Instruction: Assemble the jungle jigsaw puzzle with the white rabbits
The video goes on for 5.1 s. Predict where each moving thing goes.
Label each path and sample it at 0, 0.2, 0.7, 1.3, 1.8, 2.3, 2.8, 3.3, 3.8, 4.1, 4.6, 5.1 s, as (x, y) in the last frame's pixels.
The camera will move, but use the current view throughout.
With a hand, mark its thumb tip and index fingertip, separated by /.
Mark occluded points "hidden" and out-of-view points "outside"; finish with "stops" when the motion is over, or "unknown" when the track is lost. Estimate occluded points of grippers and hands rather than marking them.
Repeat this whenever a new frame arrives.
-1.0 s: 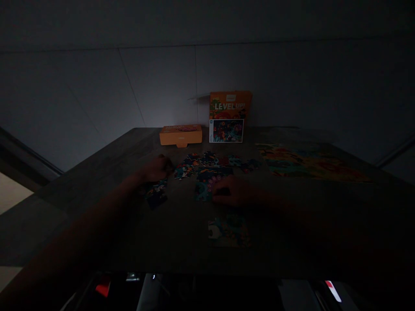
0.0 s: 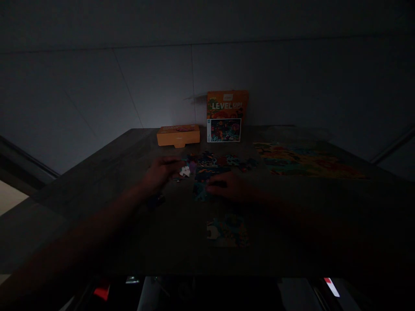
puzzle piece with white rabbit body: hidden (205, 186) (207, 200) (201, 228) stops
teal puzzle piece with white and dark markings: (178, 173) (178, 173) (178, 173) (178, 173) (178, 173) (178, 173) (178, 173) (178, 173) (178, 173) (178, 172) (197, 179) (204, 185)
right hand: (208, 190)/(207, 191) (208, 186)/(212, 189) (205, 194)/(207, 196) (209, 200)/(211, 202) (209, 201)/(210, 202) (209, 201)/(210, 203) (209, 202)/(210, 203) (210, 201)/(211, 203) (210, 202)/(211, 203) (209, 199)/(210, 200) (207, 187)/(204, 182) (208, 186)/(211, 190)

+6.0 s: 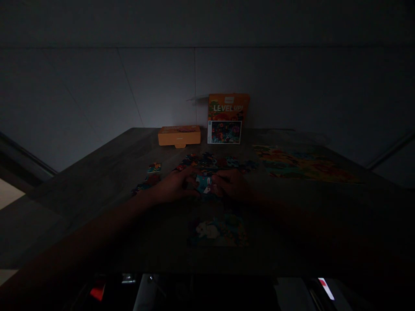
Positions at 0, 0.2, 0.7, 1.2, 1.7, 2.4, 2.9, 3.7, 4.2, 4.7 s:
teal puzzle piece with white and dark markings: (204, 183) (204, 185) (205, 202) (207, 202) (190, 170) (179, 167) stops
dark navy puzzle piece: (155, 200) (155, 200) (155, 200) (155, 200) (155, 200) (157, 199) (165, 200) stops
red and teal puzzle piece: (153, 179) (153, 179) (153, 179) (153, 179) hidden hidden (167, 185) hidden hidden hidden
left hand: (199, 196)/(201, 178) (199, 199)/(202, 179) (199, 205)/(202, 193) (201, 202)/(201, 196) (184, 166)/(185, 164) (161, 190)/(164, 179) (172, 182)/(172, 178) (166, 172)/(160, 173) (172, 184)/(164, 182) (171, 174)/(168, 172)
right hand: (212, 177)/(219, 191) (212, 179)/(219, 190) (210, 193)/(219, 198) (210, 194)/(219, 198) (210, 184)/(207, 180) (209, 189)/(206, 183) (209, 189)/(206, 185) stops

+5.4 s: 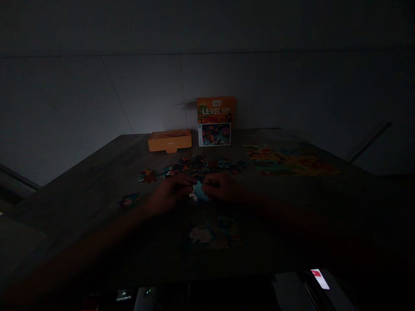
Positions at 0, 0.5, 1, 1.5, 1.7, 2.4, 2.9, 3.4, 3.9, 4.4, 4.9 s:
light blue puzzle piece with small white rabbit: (198, 193) (200, 199) (191, 216) (201, 209) (203, 209) (190, 217) (207, 212) (205, 213) (191, 221) (189, 216) (189, 218)
left hand: (192, 189)/(195, 186) (194, 197)/(195, 196) (188, 208)/(187, 209) (192, 208)/(196, 206) (193, 209)/(199, 204) (192, 207)/(190, 207) (193, 212)/(203, 206) (192, 213)/(203, 207) (192, 211)/(190, 211) (191, 205)/(186, 206) (191, 205)/(185, 207)
right hand: (201, 188)/(206, 192) (202, 195)/(209, 198) (196, 210)/(206, 212) (203, 204)/(214, 206) (207, 204)/(219, 205) (195, 211)/(205, 212) (210, 206)/(223, 206) (208, 208)/(217, 209) (195, 211)/(205, 213) (192, 209)/(202, 211) (192, 209)/(201, 211)

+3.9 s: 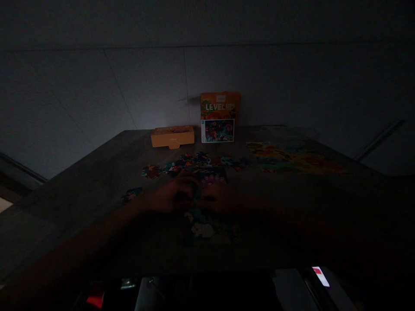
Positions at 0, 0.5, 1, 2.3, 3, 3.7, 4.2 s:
left hand: (195, 206)/(192, 205) (193, 200)/(189, 201) (193, 200)/(188, 202) (190, 209)/(195, 199) (191, 206)/(192, 201) (190, 220)/(196, 213) (192, 220)/(206, 186)
right hand: (198, 206)/(207, 209) (194, 204)/(204, 206) (194, 204)/(203, 206) (212, 179)/(219, 182) (212, 182)/(216, 184) stops

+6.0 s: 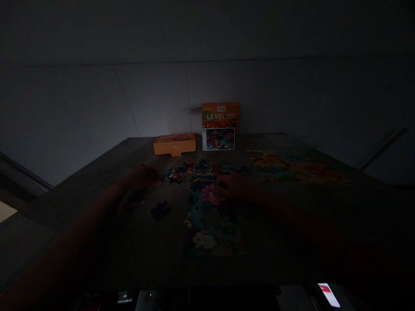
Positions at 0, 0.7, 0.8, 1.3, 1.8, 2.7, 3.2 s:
teal puzzle piece with white and dark markings: (172, 176) hidden hidden hidden hidden (195, 175) (201, 185)
right hand: (217, 188)/(219, 188) (216, 187)/(218, 188) (216, 187)/(218, 188) (216, 188)/(219, 189) (216, 188)/(218, 188) (204, 192)/(204, 165) (202, 197)/(200, 171)

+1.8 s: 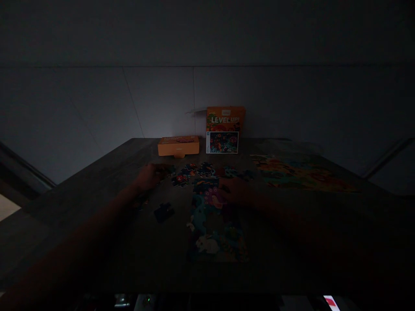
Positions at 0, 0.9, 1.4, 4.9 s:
teal puzzle piece with white and dark markings: hidden (198, 178) (204, 188) hidden
left hand: (168, 174)/(171, 169) (191, 182)/(193, 182) (197, 196)/(202, 180) (178, 185)/(183, 181)
right hand: (219, 191)/(221, 191) (207, 194)/(208, 167) (204, 200)/(203, 173) (231, 178)/(220, 173)

